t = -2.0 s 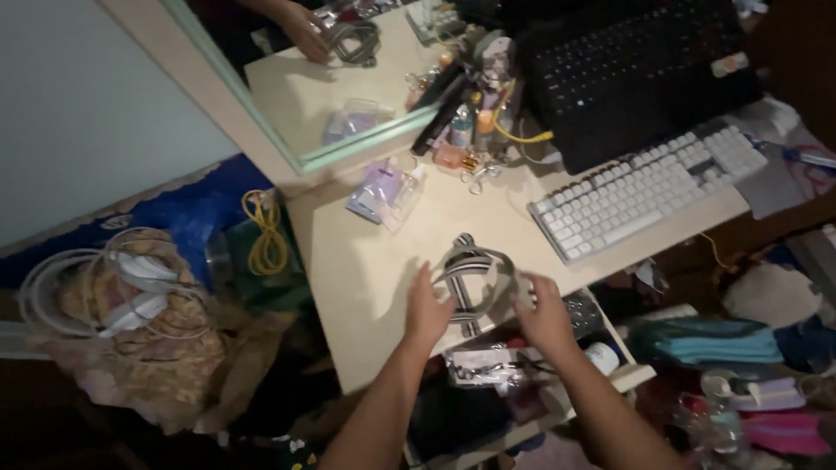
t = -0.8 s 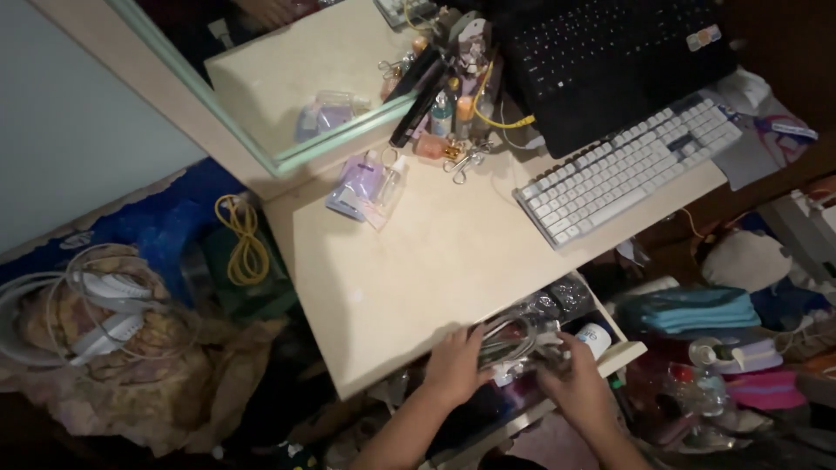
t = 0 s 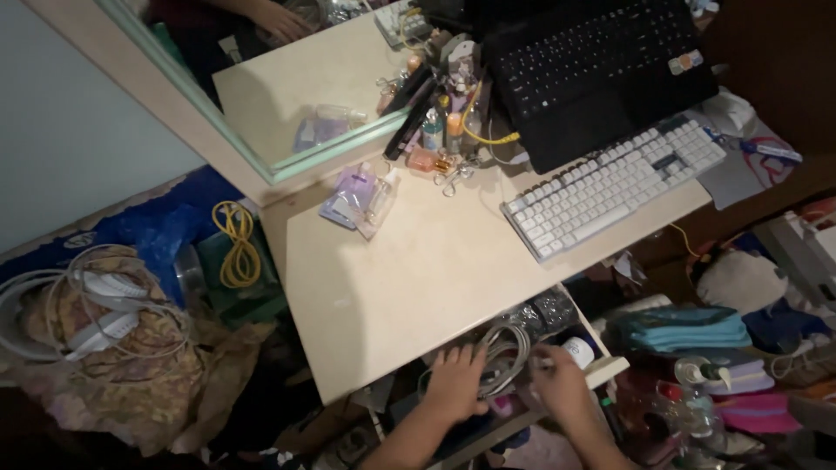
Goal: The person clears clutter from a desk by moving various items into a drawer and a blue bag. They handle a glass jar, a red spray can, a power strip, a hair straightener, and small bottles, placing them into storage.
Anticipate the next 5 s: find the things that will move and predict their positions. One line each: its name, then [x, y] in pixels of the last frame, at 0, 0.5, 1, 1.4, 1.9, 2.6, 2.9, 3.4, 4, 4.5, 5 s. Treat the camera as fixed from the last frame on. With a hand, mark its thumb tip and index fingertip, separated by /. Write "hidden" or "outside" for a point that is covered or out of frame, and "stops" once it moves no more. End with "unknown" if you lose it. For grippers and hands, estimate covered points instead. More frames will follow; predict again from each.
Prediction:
grey striped strap: [502, 358] [484, 354] [459, 344] stops
purple spouted pouch: [350, 197] [350, 197] [350, 197] [350, 197] [356, 195] [388, 227] [463, 264] [668, 397] [735, 412] [761, 416] [639, 318]
clear spray bottle with loop: [381, 200] [381, 200] [381, 200] [381, 200] [386, 190] [422, 223] [515, 266] [724, 430] [769, 451] [822, 458] [703, 325]
left hand: [486, 411]/[484, 345] [480, 390]/[477, 347] [404, 353]/[412, 342] [358, 271]/[356, 254] [363, 227]/[336, 204] [377, 231]/[374, 229] [442, 275]/[448, 272] [657, 396]/[655, 394] [729, 410]/[719, 403] [754, 412]/[744, 412] [642, 338]/[633, 320]
right hand: [535, 364]/[532, 349] [498, 369]/[500, 331] [482, 331]/[480, 314] [408, 268]/[419, 248] [366, 201]/[402, 175] [391, 232]/[409, 229] [483, 270]/[496, 260] [699, 423]/[700, 420] [757, 452]/[756, 455] [814, 439]/[810, 437] [681, 322]/[683, 311]

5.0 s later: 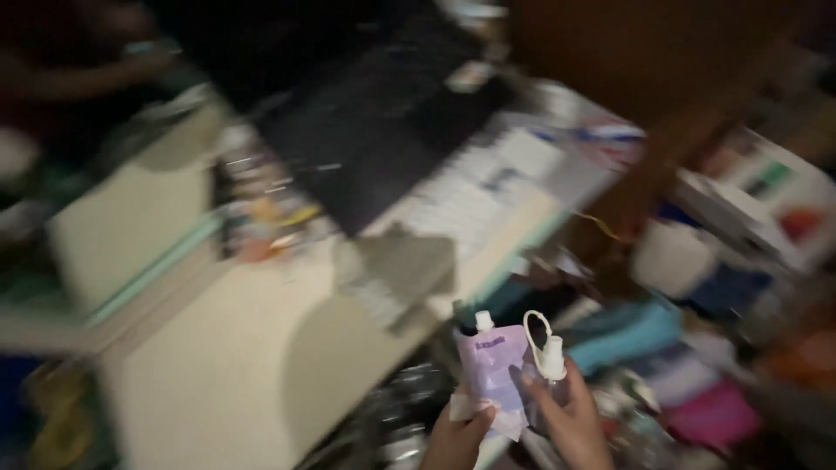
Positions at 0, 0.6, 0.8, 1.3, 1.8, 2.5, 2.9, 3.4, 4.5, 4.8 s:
purple spouted pouch: [495, 376] [263, 398] [263, 397] [257, 414] stops
clear spray bottle with loop: [554, 371] [268, 383] [277, 392] stops
light blue zippered bag: [620, 334] [620, 334] [620, 334] [620, 334] [612, 345] [649, 318] [441, 375] outside outside outside
left hand: [492, 406]/[491, 379] [252, 423]/[234, 401] [262, 420]/[217, 407] [518, 372]/[522, 352] [569, 380]/[561, 379] [549, 345]/[568, 320] [336, 435]/[353, 412] outside outside outside
right hand: [526, 377]/[531, 358] [268, 391]/[300, 355] [310, 382]/[318, 354] [577, 347]/[571, 345] [671, 365]/[667, 365] [765, 302]/[775, 286] [527, 316]/[513, 312] [200, 393]/[210, 408] [194, 385]/[191, 382] [184, 393]/[157, 391]

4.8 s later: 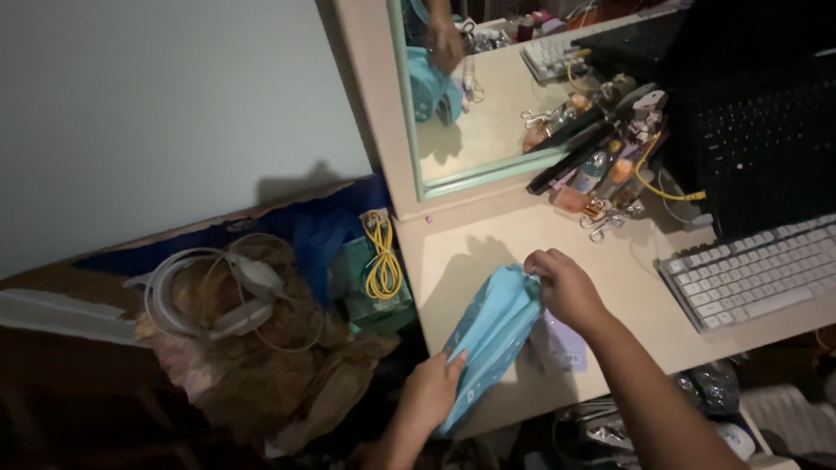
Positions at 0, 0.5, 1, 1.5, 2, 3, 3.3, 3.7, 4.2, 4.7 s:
purple spouted pouch: [559, 342] [559, 342] [559, 342] [559, 342] [561, 323] [532, 311] [501, 305] [518, 330] stops
clear spray bottle with loop: [608, 324] [608, 324] [608, 324] [608, 324] [608, 324] [608, 324] [608, 324] [619, 318] [550, 316] [481, 338]
left hand: [462, 353]/[456, 365] [465, 343]/[468, 365] [459, 341]/[454, 369] [424, 330]/[424, 349] [453, 349]/[452, 362] [448, 340]/[454, 341] [481, 344]/[474, 355] [468, 347]/[473, 362] [474, 340]/[472, 336] [463, 347]/[467, 342]
right hand: [552, 287]/[528, 274] [455, 399]/[463, 401] [455, 430]/[452, 432] [523, 440]/[536, 434] [548, 339]/[576, 326] [545, 339]/[549, 324] [507, 340]/[511, 336] [573, 312]/[574, 298] [540, 337]/[537, 335] [467, 360]/[491, 346]

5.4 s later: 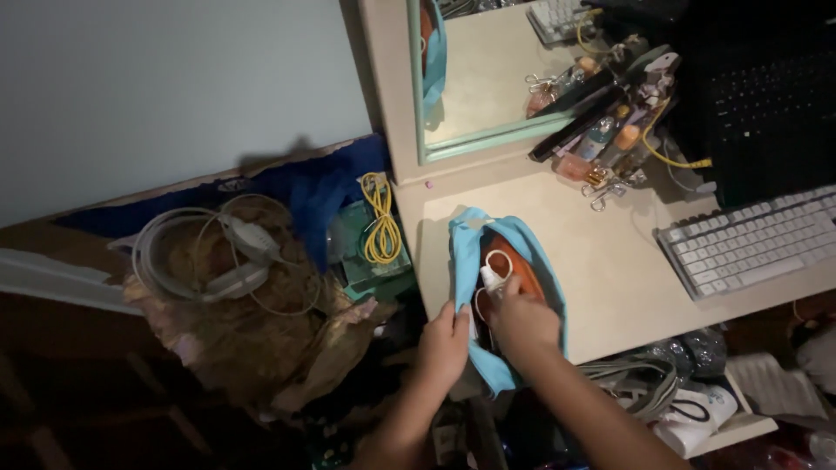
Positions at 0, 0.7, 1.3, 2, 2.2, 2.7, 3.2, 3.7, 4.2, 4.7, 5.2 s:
clear spray bottle with loop: [494, 287] [484, 305] [507, 286] stops
light blue zippered bag: [503, 298] [493, 302] [500, 304] [507, 304] [504, 314] [503, 298] [512, 287] [522, 277] [526, 277] [501, 265] [501, 265]
metal eyelash curler: [606, 193] [606, 193] [606, 193] [606, 193] [606, 193] [609, 190] [612, 201] [573, 233] hidden hidden hidden
left hand: [466, 310]/[465, 320] [460, 314]/[457, 310] [433, 307]/[437, 315] [467, 304]/[469, 309] [469, 318]/[464, 308] [462, 330]/[455, 311] [472, 286]/[474, 292] [484, 283]/[495, 285] [493, 286]/[487, 279] [606, 212]/[604, 195] [593, 179]/[596, 170]
right hand: [491, 313]/[520, 280] [503, 342]/[497, 332] [564, 348]/[560, 322] [572, 353]/[565, 327] [604, 310]/[604, 296] [609, 183]/[621, 189] [610, 212]/[608, 210] [568, 254]/[560, 257] [581, 276]/[575, 269] [614, 211]/[614, 196] [601, 192]/[595, 163]

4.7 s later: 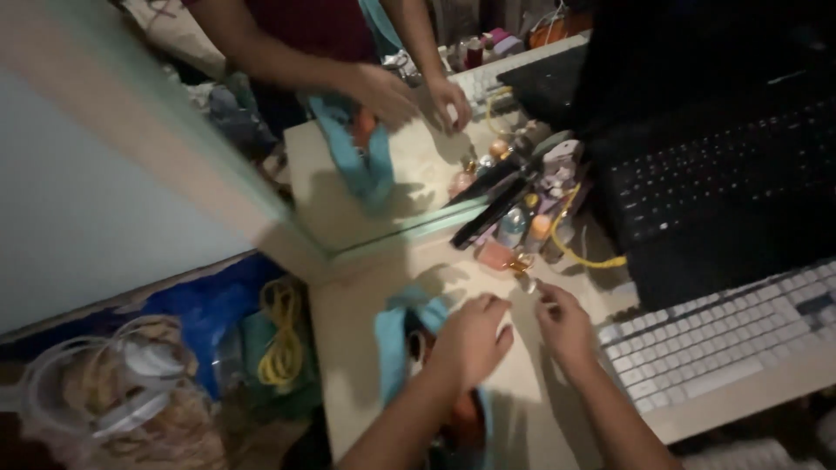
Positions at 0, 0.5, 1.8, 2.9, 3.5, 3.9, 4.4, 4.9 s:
left hand: [509, 327]/[510, 304] [521, 266]/[523, 257] [502, 338]/[509, 319] outside outside outside outside outside
right hand: [541, 306]/[542, 287] [528, 284]/[521, 249] [523, 371]/[538, 334] outside outside outside outside outside

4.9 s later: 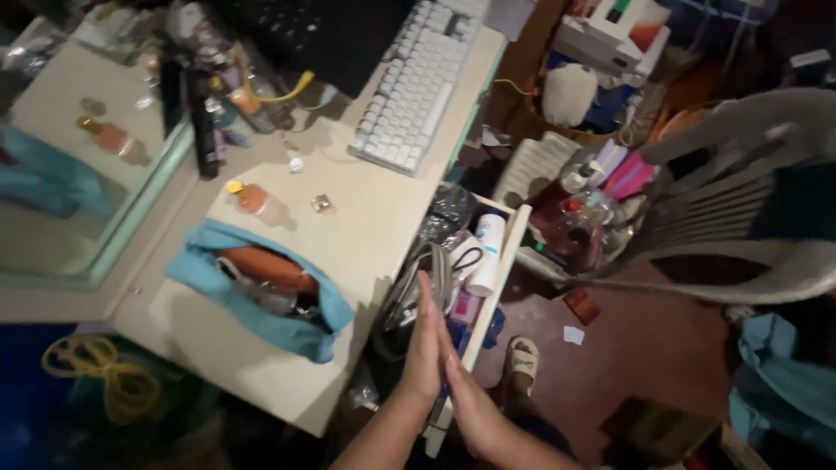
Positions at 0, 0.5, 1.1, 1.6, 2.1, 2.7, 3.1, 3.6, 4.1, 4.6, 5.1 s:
grey striped strap: [408, 300] [408, 300] [408, 300] [408, 300] [408, 300] [413, 274] [373, 282] [386, 292] [364, 251] [364, 236] [369, 234]
white card with black keychain: [461, 262] [461, 262] [461, 262] [461, 262] [461, 262] [445, 259] [393, 254] [383, 222] [400, 207] [419, 169] [385, 200]
left hand: [427, 307]/[422, 276] [388, 371]/[387, 335] [342, 365]/[358, 339] [375, 326]/[380, 310] [390, 287]/[388, 277] [431, 293]/[431, 273] [379, 290]/[367, 270] [386, 245]/[369, 227] [374, 237]/[343, 211] [368, 261]/[325, 244] [376, 295]/[351, 273]
right hand: [448, 352]/[434, 309] [395, 346]/[392, 317] [377, 392]/[367, 361] [458, 338]/[436, 343] [521, 297]/[509, 302] [485, 288]/[485, 245] [485, 286]/[484, 253] [469, 269]/[462, 248] [405, 218]/[412, 212] [430, 172]/[428, 161] [394, 197]/[396, 197]

